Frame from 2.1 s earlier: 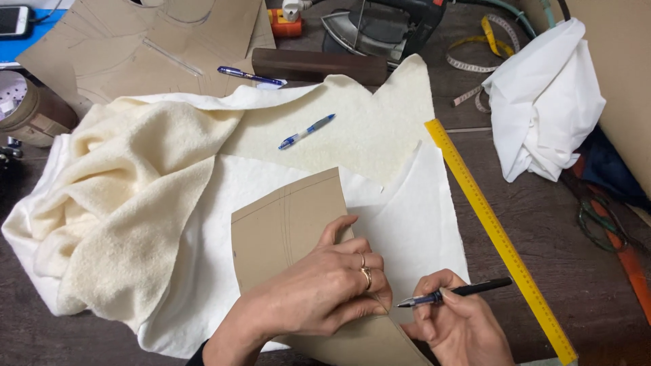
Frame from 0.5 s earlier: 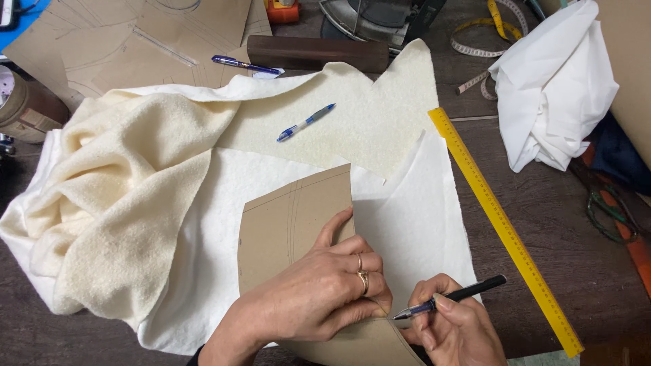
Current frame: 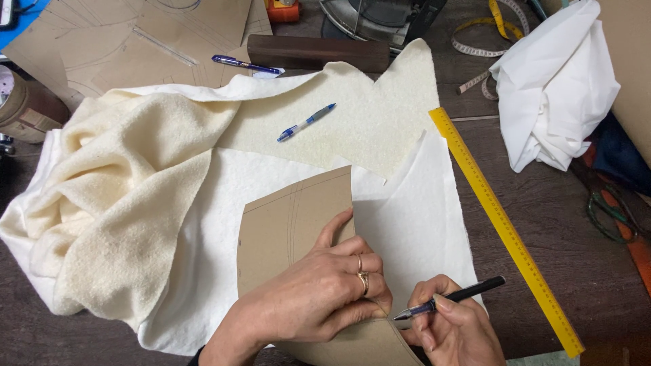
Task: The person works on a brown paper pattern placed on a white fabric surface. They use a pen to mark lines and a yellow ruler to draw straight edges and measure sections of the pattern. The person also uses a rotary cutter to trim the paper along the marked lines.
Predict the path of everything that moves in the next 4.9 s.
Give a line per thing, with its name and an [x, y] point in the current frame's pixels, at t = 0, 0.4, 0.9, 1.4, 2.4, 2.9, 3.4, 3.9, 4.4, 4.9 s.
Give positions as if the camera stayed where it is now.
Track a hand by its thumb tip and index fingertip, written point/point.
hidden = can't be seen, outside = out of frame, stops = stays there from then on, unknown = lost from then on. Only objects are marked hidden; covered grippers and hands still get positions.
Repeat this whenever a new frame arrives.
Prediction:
brown paper bodice pattern: [308, 252] [308, 253] [308, 251] [359, 261] [403, 247] [363, 239] [303, 244] [312, 247] [338, 210] [364, 260]
black pen: [450, 298] [449, 297] [453, 296] [477, 308] [613, 298] [522, 274] [524, 270] [537, 275] [534, 251] [400, 246]
yellow ruler: [507, 232] [507, 232] [507, 232] [507, 232] [507, 232] [503, 229] [505, 233] [518, 229] [471, 166] [352, 237]
left hand: [386, 309]/[385, 313] [385, 308]/[384, 312] [384, 305]/[380, 308] [367, 282]/[380, 287] [352, 241]/[354, 246] [330, 261]/[328, 264] [346, 300]/[344, 272] [256, 223]/[244, 213] [266, 241]/[264, 243] [290, 274]/[274, 285]
right hand: [435, 300]/[427, 303] [434, 300]/[425, 303] [441, 299]/[430, 301] [440, 319]/[441, 291] [596, 276]/[570, 266] [511, 273]/[521, 244] [513, 271]/[519, 244] [533, 255]/[534, 247] [500, 235]/[510, 219] [384, 248]/[377, 232]

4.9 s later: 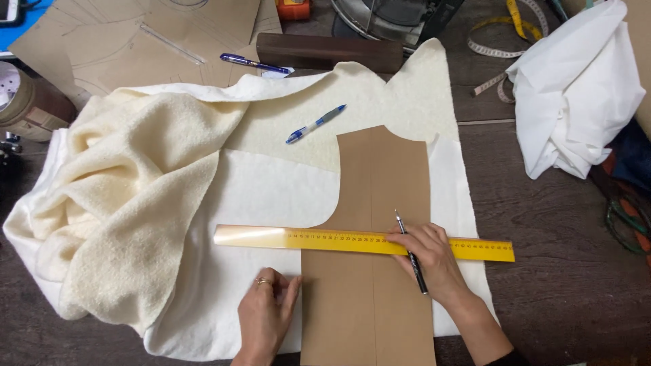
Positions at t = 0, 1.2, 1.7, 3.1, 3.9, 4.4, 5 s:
black pen: [411, 252] [450, 253] stops
yellow ruler: [364, 243] [350, 234] stops
left hand: [298, 278]/[281, 289] [303, 246]/[309, 236] stops
right hand: [395, 253]/[388, 237] [416, 249]/[436, 233] stops

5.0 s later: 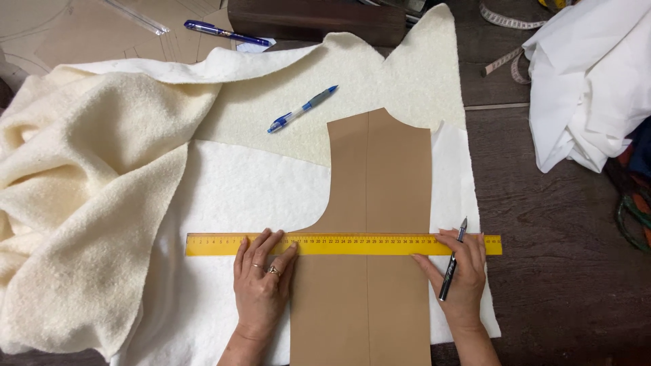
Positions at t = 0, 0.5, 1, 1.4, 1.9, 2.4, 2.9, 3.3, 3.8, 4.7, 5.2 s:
black pen: [453, 259] [452, 259] [453, 260] [430, 258] [317, 224] [323, 223] [445, 224] [464, 226] [475, 249] [458, 262] [533, 282]
yellow ruler: [344, 244] [343, 245] [345, 245] [345, 245] [344, 243] [347, 243] [344, 247] [342, 247] [345, 248] [366, 240] [481, 211]
left hand: [290, 255]/[295, 246] [321, 265]/[300, 244] [369, 313]/[358, 246] [367, 314]/[363, 245] [363, 303]/[317, 245] [362, 297]/[322, 247] [365, 316]/[362, 246] [366, 317]/[362, 247] [361, 312]/[359, 246] [271, 317]/[273, 303] [294, 314]/[294, 307]
right hand: [416, 255]/[437, 239] [415, 255]/[437, 239] [418, 252]/[438, 239] [405, 240]/[397, 223] [299, 232]/[296, 230] [306, 230]/[305, 233] [422, 230]/[417, 232] [444, 230]/[437, 234] [457, 246]/[443, 232] [443, 276]/[441, 252] [509, 276]/[526, 255]

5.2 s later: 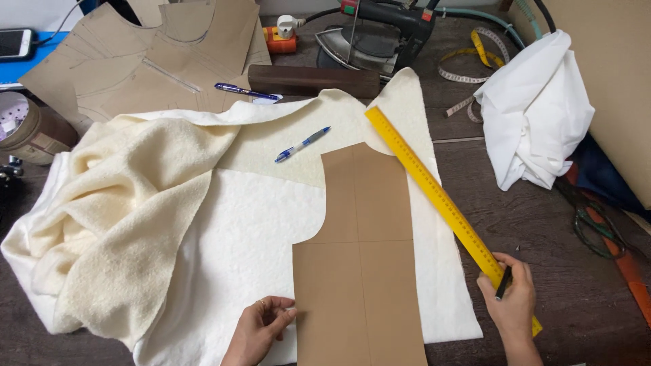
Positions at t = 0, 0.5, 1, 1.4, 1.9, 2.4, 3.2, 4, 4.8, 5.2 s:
brown paper bodice pattern: [360, 259] [362, 259] [359, 252] [346, 244] [356, 239] [371, 230] [374, 230] [391, 221] [347, 240] [348, 242]
black pen: [505, 281] [499, 280] [491, 269] [453, 268] [448, 266] [457, 268] [459, 269] [483, 276] [491, 276] [480, 272]
left hand: [294, 312]/[294, 308] [306, 308]/[301, 299] [300, 301]/[308, 292] [280, 292]/[289, 285] [288, 291]/[298, 282] [304, 278]/[310, 273] [303, 275]/[308, 272] [325, 290]/[334, 261] [296, 285]/[303, 276] [291, 280]/[296, 273]
right hand: [484, 277]/[495, 257] [481, 276]/[493, 256] [480, 259]/[472, 247] [431, 262]/[430, 245] [421, 259]/[424, 239] [429, 258]/[435, 240] [432, 258]/[439, 243] [471, 252]/[461, 241] [468, 255]/[478, 243] [454, 254]/[461, 246]

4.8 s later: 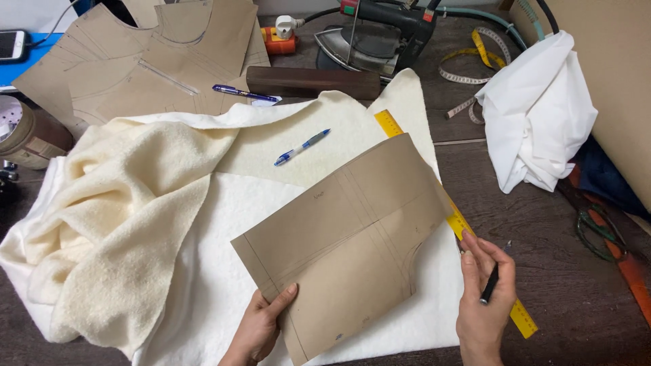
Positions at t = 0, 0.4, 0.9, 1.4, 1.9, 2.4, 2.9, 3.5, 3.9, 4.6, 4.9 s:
brown paper bodice pattern: [346, 244] [347, 246] [346, 243] [346, 236] [347, 236] [346, 258] [352, 332] [388, 306] [390, 307] [395, 310] [395, 314]
black pen: [492, 280] [481, 275] [476, 274] [473, 273] [471, 272] [469, 268] [462, 267] [470, 269] [441, 245] [431, 222] [432, 226]
left hand: [294, 288]/[302, 278] [289, 283]/[294, 276] [258, 264]/[274, 262] [269, 258]/[268, 247] [269, 258]/[269, 250] [272, 281]/[275, 264] [272, 317]/[276, 309] [324, 252]/[330, 256] [343, 254]/[348, 251] [357, 259]/[358, 262] [360, 264]/[362, 266]
right hand: [469, 258]/[478, 246] [455, 258]/[461, 249] [452, 257]/[454, 249] [450, 257]/[449, 249] [448, 258]/[446, 250] [445, 255]/[442, 247] [414, 308]/[423, 254] [449, 267]/[428, 240] [413, 237]/[399, 221] [407, 225]/[399, 234] [406, 230]/[398, 239]

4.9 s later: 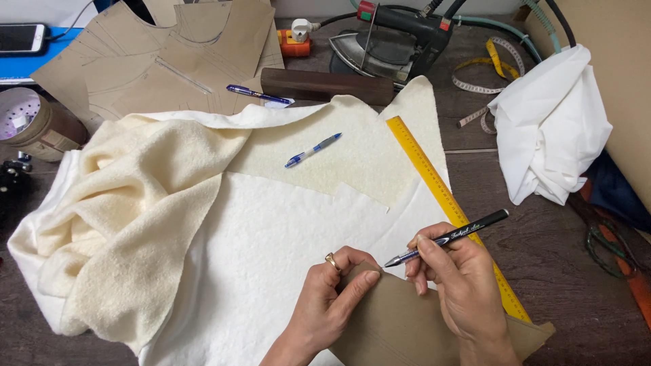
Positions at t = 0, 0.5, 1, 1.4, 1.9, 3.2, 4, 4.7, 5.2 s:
brown paper bodice pattern: [409, 325] [409, 326] [408, 326] [408, 326] [407, 326] [402, 291] [428, 254] [419, 273] [446, 279]
black pen: [448, 238] [447, 241] [446, 240] [447, 241] [446, 241] [558, 300] [498, 311] [496, 320] [408, 323]
left hand: [374, 272]/[375, 274] [375, 274]/[377, 276] [376, 273]/[377, 276] [376, 275]/[378, 276] [376, 275]/[378, 278] [330, 246]/[337, 247] [311, 290]/[321, 280] [323, 238]/[322, 245] [335, 295]/[344, 289]
right hand: [422, 240]/[412, 249] [422, 243]/[413, 253] [422, 243]/[412, 254] [423, 244]/[413, 255] [423, 244]/[414, 255] [507, 297]/[503, 285] [477, 297]/[469, 292] [479, 319]/[467, 298] [415, 345]/[414, 326]

